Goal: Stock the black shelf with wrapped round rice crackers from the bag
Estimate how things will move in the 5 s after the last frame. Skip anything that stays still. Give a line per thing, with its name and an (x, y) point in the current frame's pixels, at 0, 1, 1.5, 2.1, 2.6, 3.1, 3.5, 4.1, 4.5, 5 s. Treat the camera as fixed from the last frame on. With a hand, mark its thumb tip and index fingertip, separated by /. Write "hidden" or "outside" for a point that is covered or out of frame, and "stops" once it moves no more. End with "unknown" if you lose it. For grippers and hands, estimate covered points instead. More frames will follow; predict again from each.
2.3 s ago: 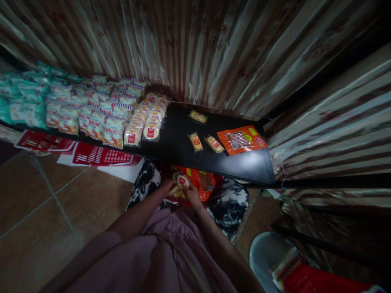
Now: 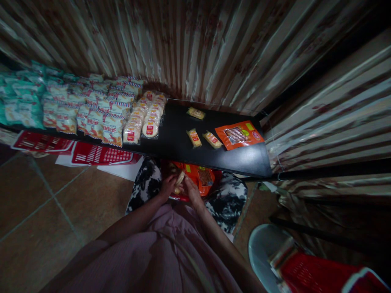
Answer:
left hand: (177, 179)/(180, 177) (173, 176)/(179, 180) (172, 173)/(181, 178) (174, 177)/(178, 178) (175, 179)/(178, 179) (175, 179)/(177, 177) (178, 179)/(177, 179) (179, 181)/(179, 178) (179, 180)/(182, 176) (178, 177)/(178, 172)
right hand: (185, 178)/(182, 174) (178, 184)/(185, 170) (179, 181)/(184, 174) (184, 180)/(184, 177) (185, 180)/(185, 178) (183, 181)/(180, 177) (184, 181)/(181, 179) (187, 178)/(183, 181) stops

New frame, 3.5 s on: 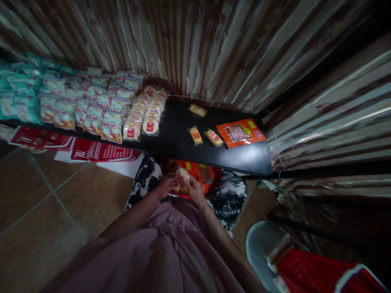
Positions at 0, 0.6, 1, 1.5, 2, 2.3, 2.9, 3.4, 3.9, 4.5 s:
wrapped round rice cracker: (183, 175) (184, 177) (184, 177) (183, 175) (180, 164) (177, 160) (161, 144) (156, 136) (153, 132) (153, 130)
left hand: (179, 177)/(177, 176) (179, 179)/(179, 176) (180, 177)/(182, 174) (179, 174)/(179, 170) (175, 163)/(174, 159) (171, 159)/(170, 154) (154, 145)/(152, 140) (153, 146)/(149, 135) stops
right hand: (185, 179)/(181, 177) (188, 176)/(183, 178) (187, 177)/(185, 177) (187, 176)/(186, 174) (185, 168)/(187, 164) (182, 165)/(184, 160) (166, 149)/(168, 143) (160, 140)/(163, 135) (158, 137)/(160, 131) (158, 135)/(159, 131)

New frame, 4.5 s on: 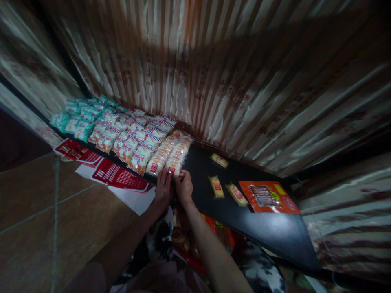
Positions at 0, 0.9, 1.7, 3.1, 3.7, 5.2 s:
left hand: (169, 184)/(171, 173) (171, 178)/(169, 167) (175, 205)/(176, 195) (187, 227)/(189, 226) (185, 226)/(185, 224) (181, 223)/(182, 222)
right hand: (178, 177)/(180, 172) (177, 179)/(178, 173) (179, 207)/(174, 200) (187, 230)/(187, 217) (183, 235)/(179, 224) (192, 242)/(188, 223)

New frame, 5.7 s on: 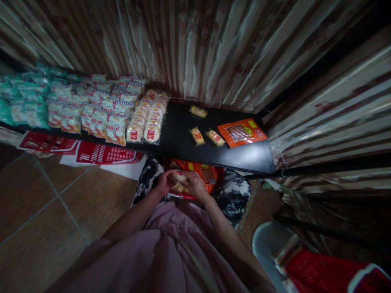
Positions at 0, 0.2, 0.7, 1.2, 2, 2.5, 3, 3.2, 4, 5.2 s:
wrapped round rice cracker: (179, 176) (179, 175) (180, 173) (182, 171) (181, 176) (180, 176) (183, 172) (184, 169) (181, 167) (180, 141)
left hand: (172, 171)/(174, 172) (172, 170)/(173, 172) (172, 169)/(175, 170) (169, 167)/(176, 171) (176, 172)/(181, 172) (177, 170)/(181, 170) (180, 169)/(183, 173) (181, 171)/(182, 173) (177, 167)/(176, 168) (176, 149)/(174, 139)
right hand: (183, 181)/(180, 173) (183, 180)/(181, 174) (184, 177)/(182, 173) (187, 173)/(185, 169) (187, 173)/(186, 168) (186, 174)/(183, 172) (181, 177)/(183, 171) (185, 173)/(184, 173) (187, 168)/(186, 168) (185, 147)/(188, 140)

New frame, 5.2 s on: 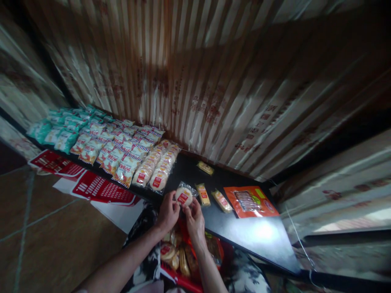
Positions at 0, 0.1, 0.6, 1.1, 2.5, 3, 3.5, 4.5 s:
wrapped round rice cracker: (184, 196) (184, 193) (186, 180) (186, 169) (186, 156) stops
left hand: (178, 205)/(178, 193) (179, 203)/(179, 190) (179, 190)/(181, 180) (182, 173)/(182, 170) (184, 161)/(187, 161) (184, 160)/(187, 159) (184, 160)/(187, 159) (183, 167)/(186, 166)
right hand: (188, 205)/(192, 197) (188, 202)/(192, 194) (188, 186)/(190, 182) (188, 174)/(191, 170) (187, 162)/(191, 157) (187, 162)/(188, 158) (186, 162)/(188, 158) (187, 168)/(185, 165)

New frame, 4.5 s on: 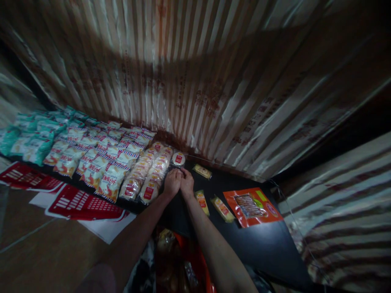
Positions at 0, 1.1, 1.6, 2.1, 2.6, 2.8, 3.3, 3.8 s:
wrapped round rice cracker: hidden hidden hidden hidden (171, 272) (172, 270) (175, 269) (178, 265)
left hand: (177, 173)/(181, 171) (169, 250)/(172, 249) unknown
right hand: (181, 173)/(179, 170) (177, 252)/(169, 246) (174, 283)/(172, 278) (176, 284)/(171, 272) (176, 272)/(172, 268) (177, 274)/(175, 262) (181, 275)/(181, 260) (185, 277)/(184, 263)

